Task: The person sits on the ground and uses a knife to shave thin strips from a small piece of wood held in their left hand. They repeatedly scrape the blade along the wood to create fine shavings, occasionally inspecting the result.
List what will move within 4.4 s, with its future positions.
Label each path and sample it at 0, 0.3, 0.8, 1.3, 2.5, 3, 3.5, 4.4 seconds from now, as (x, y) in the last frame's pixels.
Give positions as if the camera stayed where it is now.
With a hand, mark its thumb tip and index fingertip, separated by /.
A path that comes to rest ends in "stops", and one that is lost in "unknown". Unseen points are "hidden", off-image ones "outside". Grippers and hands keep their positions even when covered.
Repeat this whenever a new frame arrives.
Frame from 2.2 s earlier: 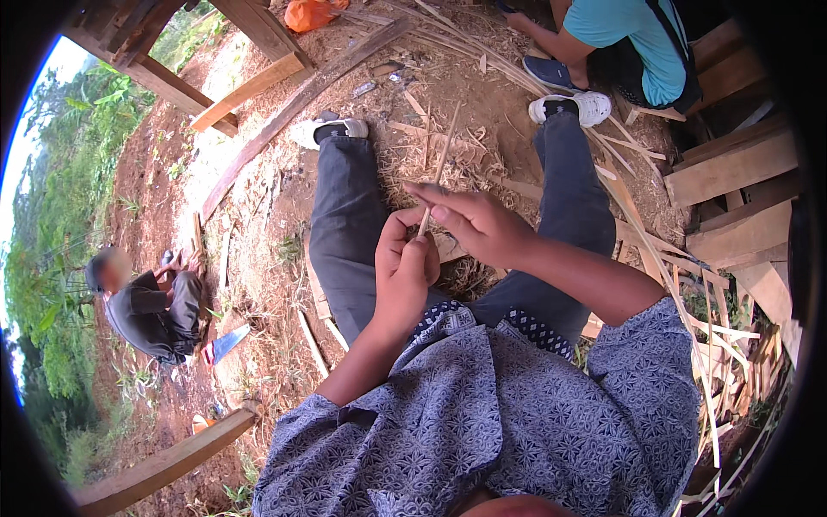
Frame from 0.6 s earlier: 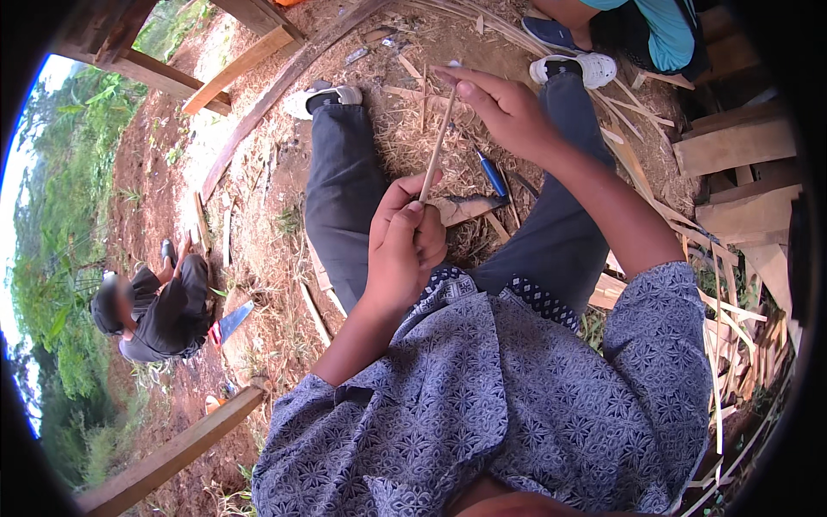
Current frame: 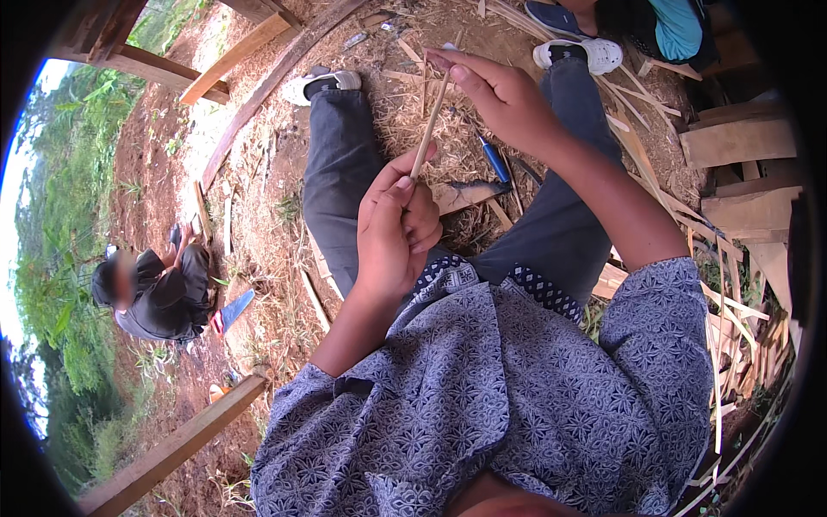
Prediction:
thin wooden stick: (435, 110) (443, 113) (449, 114) (454, 105) (463, 114) (468, 102) (445, 101) (448, 94)
small gray sandpaper-like scraper: (443, 54) (449, 57) (445, 76) (455, 39) (467, 73) (432, 148) (447, 57) (468, 25)
left hand: (406, 180)/(431, 150) (407, 179)/(437, 150) (414, 180)/(448, 158) (428, 187)/(438, 216) (438, 185)/(441, 216) (430, 175)/(436, 211) (427, 174)/(430, 210) (427, 194)/(432, 229)
right hand: (440, 112)/(411, 92) (450, 103)/(422, 85) (464, 87)/(437, 70) (472, 60)/(442, 39) (482, 92)/(452, 71) (452, 145)/(420, 127) (453, 97)/(425, 83) (478, 71)/(446, 29)

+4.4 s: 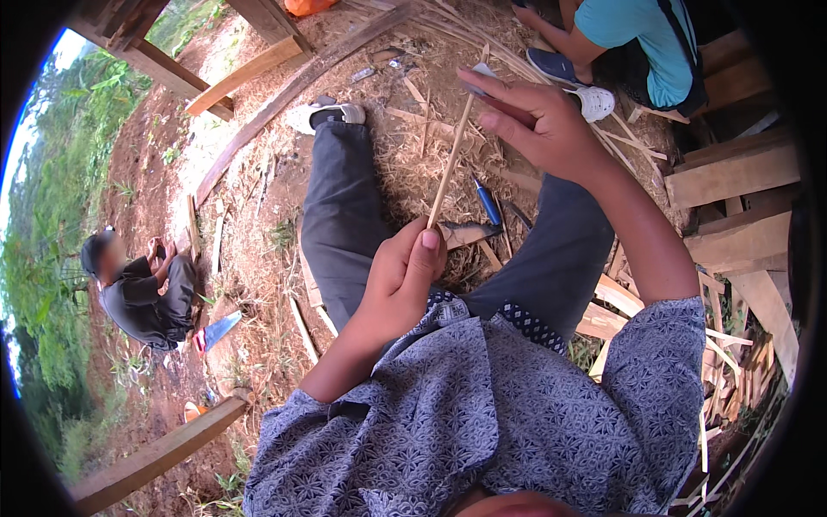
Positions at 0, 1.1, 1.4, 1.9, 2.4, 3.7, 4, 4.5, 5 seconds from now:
thin wooden stick: (457, 140) (464, 136) (456, 136) (452, 129) (456, 131) (472, 131) (473, 138) (478, 131) (460, 139)
small gray sandpaper-like scraper: (479, 76) (451, 139) (444, 130) (425, 163) (469, 82) (466, 113) (474, 105) (491, 62) (487, 65)
left hand: (432, 230)/(433, 263) (437, 218)/(436, 246) (428, 219)/(431, 248) (406, 204)/(415, 246) (408, 201)/(408, 243) (424, 207)/(417, 261) (431, 217)/(419, 273) (432, 218)/(434, 267) (421, 218)/(424, 244)
right hand: (484, 119)/(460, 78) (473, 145)/(447, 121) (468, 123)/(442, 102) (449, 160)/(421, 138) (458, 136)/(431, 112) (476, 146)/(445, 120) (479, 145)/(451, 117) (507, 90)/(477, 55) (485, 108)/(462, 76)

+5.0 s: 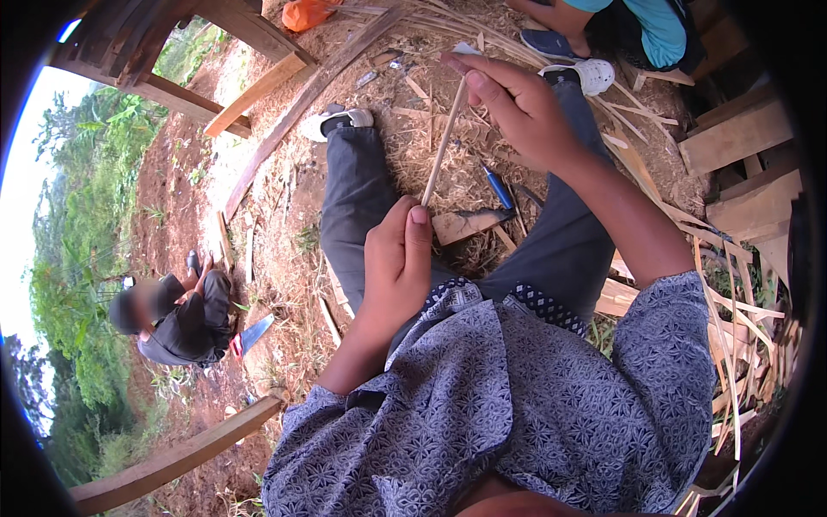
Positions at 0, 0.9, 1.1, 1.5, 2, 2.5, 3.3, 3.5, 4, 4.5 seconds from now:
thin wooden stick: (447, 128) (458, 142) (458, 134) (452, 134) (460, 122) (448, 121) (448, 130) (449, 137) (441, 174) (371, 186)
small gray sandpaper-like scraper: (460, 54) (478, 69) (467, 83) (453, 105) (485, 38) (452, 76) (440, 121) (428, 178) (442, 150) (433, 126)
left hand: (418, 206)/(426, 231) (424, 211)/(432, 239) (425, 209)/(431, 237) (423, 205)/(428, 240) (411, 204)/(422, 240) (407, 197)/(418, 239) (417, 207)/(428, 243) (416, 213)/(429, 248) (414, 248)/(425, 281) (371, 252)/(392, 275)
right hand: (465, 94)/(439, 68) (462, 132)/(437, 112) (461, 148)/(434, 129) (448, 202)/(416, 181) (449, 197)/(417, 181) (457, 126)/(426, 101) (463, 138)/(435, 116) (446, 206)/(415, 185) (453, 171)/(427, 147) (445, 143)/(428, 122)

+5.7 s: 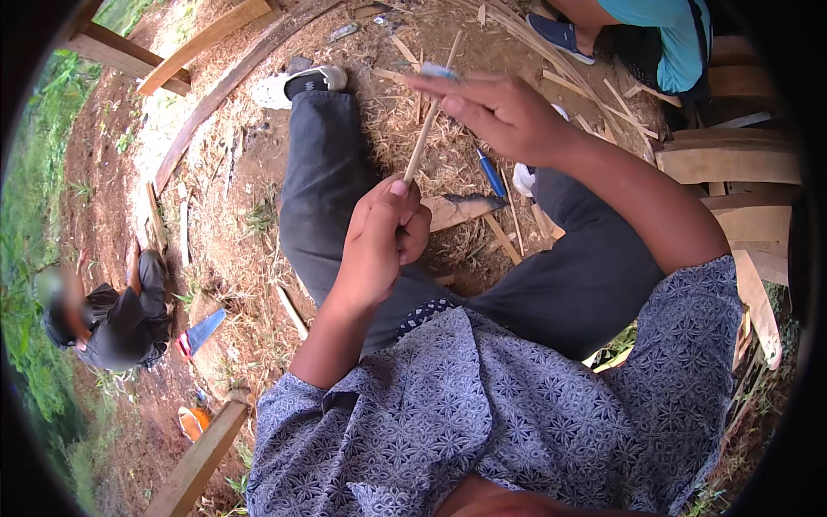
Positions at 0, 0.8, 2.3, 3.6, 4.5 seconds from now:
thin wooden stick: (433, 110) (417, 104) (463, 109) (427, 94) (435, 106)
small gray sandpaper-like scraper: (435, 74) (410, 85) (485, 29) (410, 140) (414, 122)
left hand: (398, 180)/(402, 216) (383, 183)/(389, 223) (430, 190)/(431, 220) (410, 188)/(421, 224) (399, 183)/(404, 225)
right hand: (451, 95)/(421, 63) (433, 100)/(396, 65) (480, 83)/(447, 55) (439, 134)/(400, 109) (437, 158)/(404, 138)

